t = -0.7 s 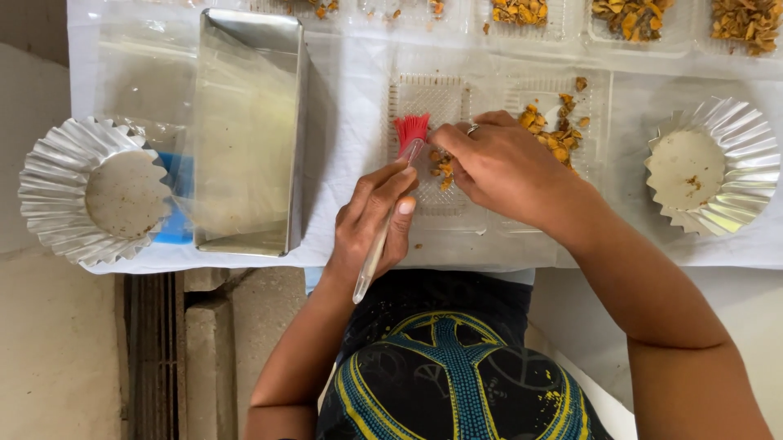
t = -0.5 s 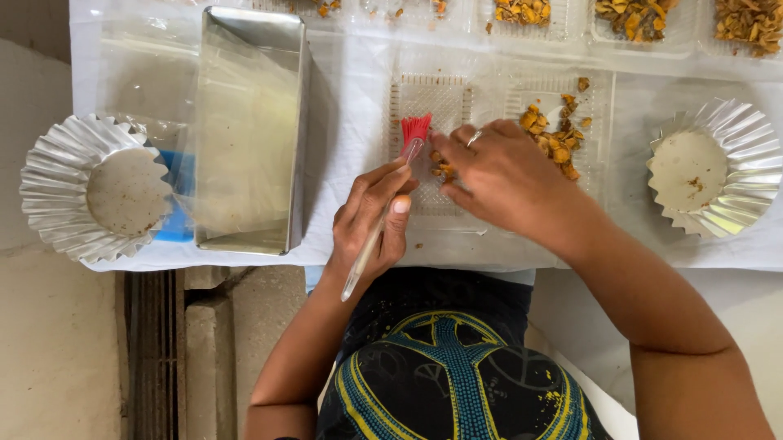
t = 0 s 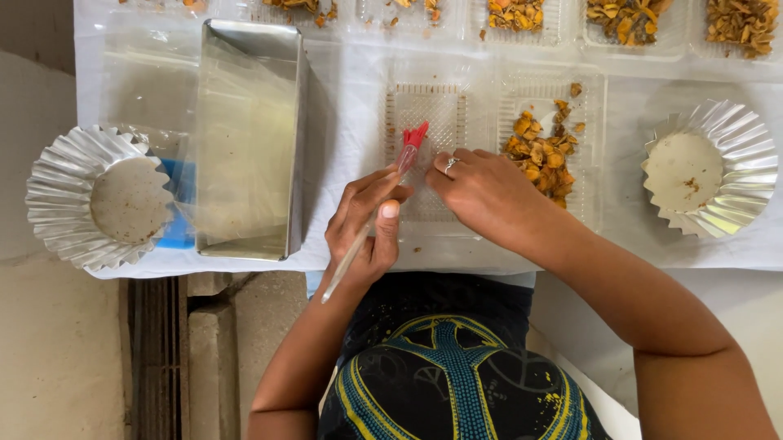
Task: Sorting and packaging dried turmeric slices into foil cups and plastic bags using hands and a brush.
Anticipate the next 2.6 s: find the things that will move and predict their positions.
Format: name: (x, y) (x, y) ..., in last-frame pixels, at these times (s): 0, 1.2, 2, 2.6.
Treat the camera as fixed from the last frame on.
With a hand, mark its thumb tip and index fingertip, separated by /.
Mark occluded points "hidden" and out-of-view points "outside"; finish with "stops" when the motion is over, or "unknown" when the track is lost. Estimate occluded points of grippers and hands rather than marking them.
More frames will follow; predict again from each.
red silicone brush with clear handle: (378, 210) (353, 241) (378, 208) (352, 202)
left hand: (388, 204)/(397, 177) (366, 240)/(379, 218) (388, 202)/(401, 178) (357, 202)/(365, 173)
right hand: (446, 180)/(438, 179) (553, 144)/(546, 139) (459, 177)/(463, 171) (445, 164)/(414, 145)

